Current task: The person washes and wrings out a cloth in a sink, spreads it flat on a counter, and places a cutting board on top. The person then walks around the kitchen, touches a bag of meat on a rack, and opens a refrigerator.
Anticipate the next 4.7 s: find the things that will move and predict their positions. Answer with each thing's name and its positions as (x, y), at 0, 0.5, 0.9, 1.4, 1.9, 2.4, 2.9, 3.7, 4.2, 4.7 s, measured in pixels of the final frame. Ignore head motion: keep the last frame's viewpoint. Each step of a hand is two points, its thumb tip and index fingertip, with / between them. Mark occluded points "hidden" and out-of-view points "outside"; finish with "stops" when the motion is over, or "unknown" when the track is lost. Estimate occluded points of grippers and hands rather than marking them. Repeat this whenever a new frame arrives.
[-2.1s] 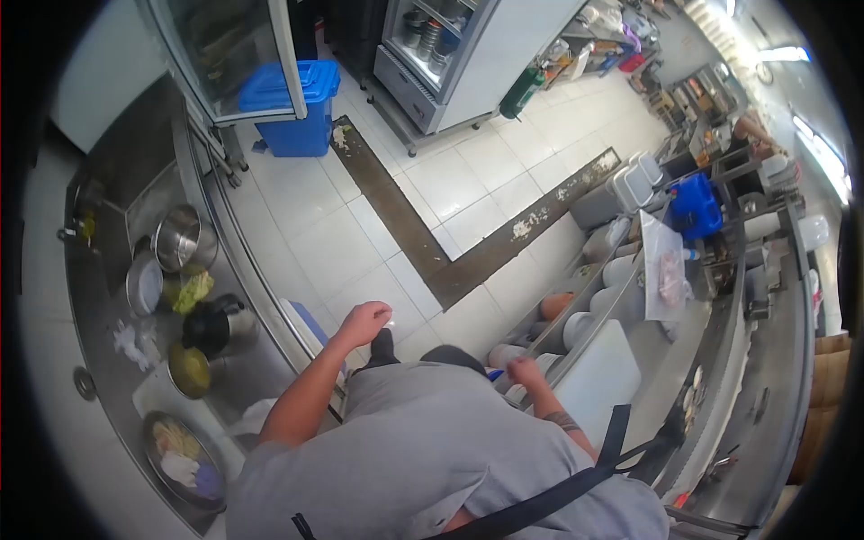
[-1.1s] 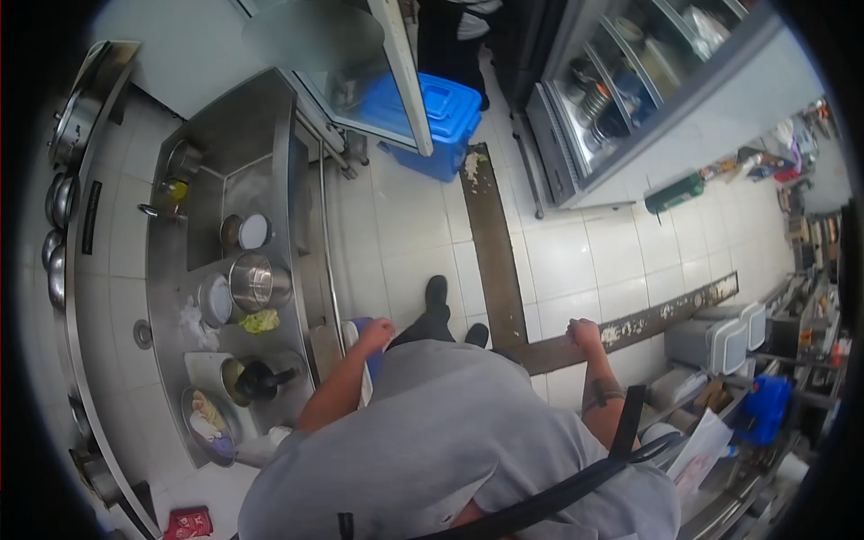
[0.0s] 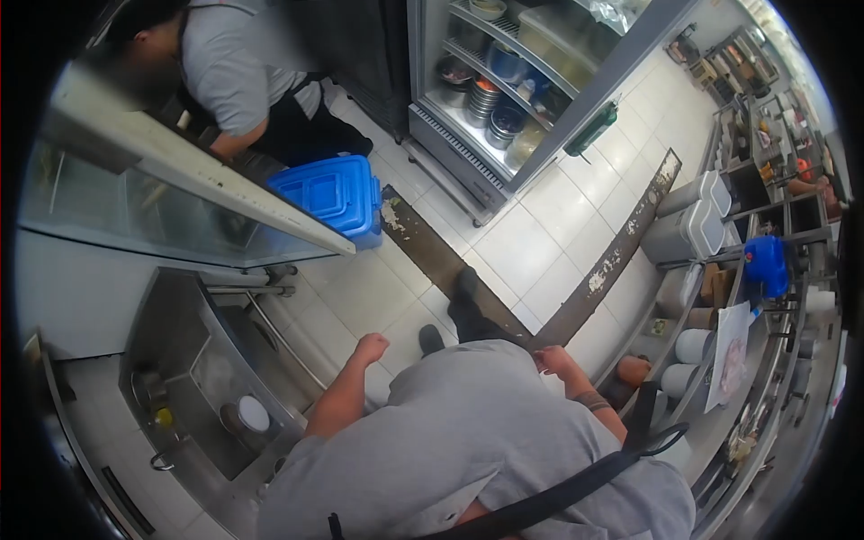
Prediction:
left hand: (388, 342)/(387, 344) (375, 278)/(372, 284) (426, 235)/(422, 237) (418, 3)/outside outside outside outside outside outside (467, 208)/(462, 210)
right hand: (537, 353)/(536, 361) (538, 273)/(538, 283) (554, 236)/(553, 242) (523, 280)/(525, 281) (503, 284)/(501, 292) (516, 268)/(512, 275) (517, 264)/(512, 271) (491, 293)/(485, 303) (487, 309)/(480, 314) (521, 335)/(515, 335)

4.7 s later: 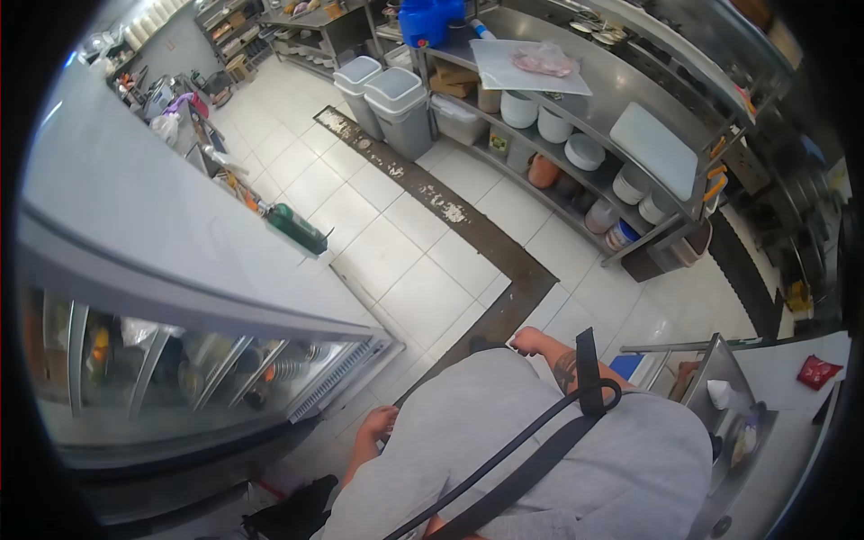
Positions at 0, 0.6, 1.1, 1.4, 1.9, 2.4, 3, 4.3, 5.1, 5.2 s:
clear plastic bag of raw meat: (544, 61) (544, 61) (544, 61) (544, 61) (544, 61) (544, 61) (557, 60) (603, 83) stops
left hand: (394, 408)/(396, 409) (410, 344)/(409, 346) (416, 276)/(414, 275) (414, 224)/(411, 229) (477, 183)/(473, 187) (542, 64)/(541, 61) (562, 37)/(559, 37) (637, 106)/(646, 105) (647, 245)/(647, 251) (637, 239)/(639, 244)
right hand: (515, 347)/(516, 350) (563, 329)/(563, 336) (560, 299)/(564, 305) (556, 245)/(556, 254) (566, 286)/(565, 289) (595, 233)/(596, 235) (595, 199)/(596, 204) (582, 244)/(580, 249) (511, 339)/(511, 337) (503, 322)/(500, 321)

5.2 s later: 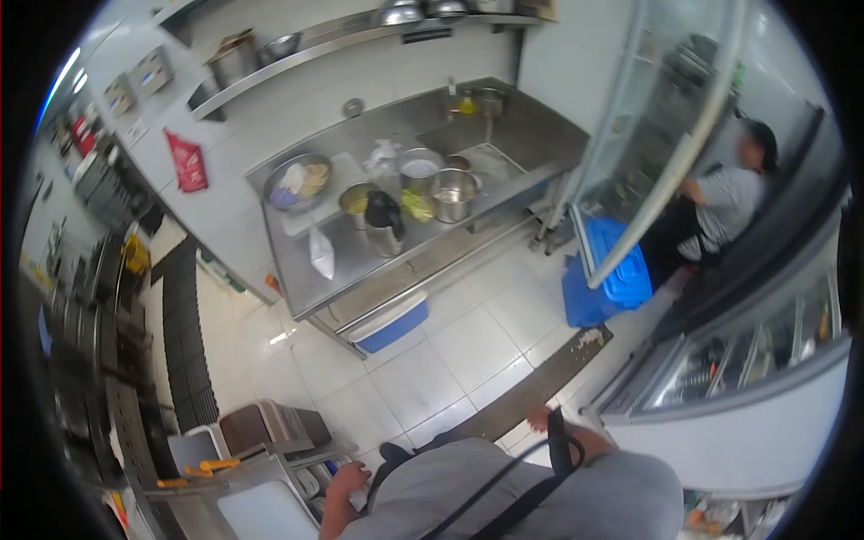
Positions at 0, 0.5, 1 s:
left hand: (370, 472)/(362, 465) (321, 432)/(319, 427) (228, 381)/(232, 386)
right hand: (526, 426)/(527, 427) (444, 401)/(446, 402) (319, 366)/(330, 366)

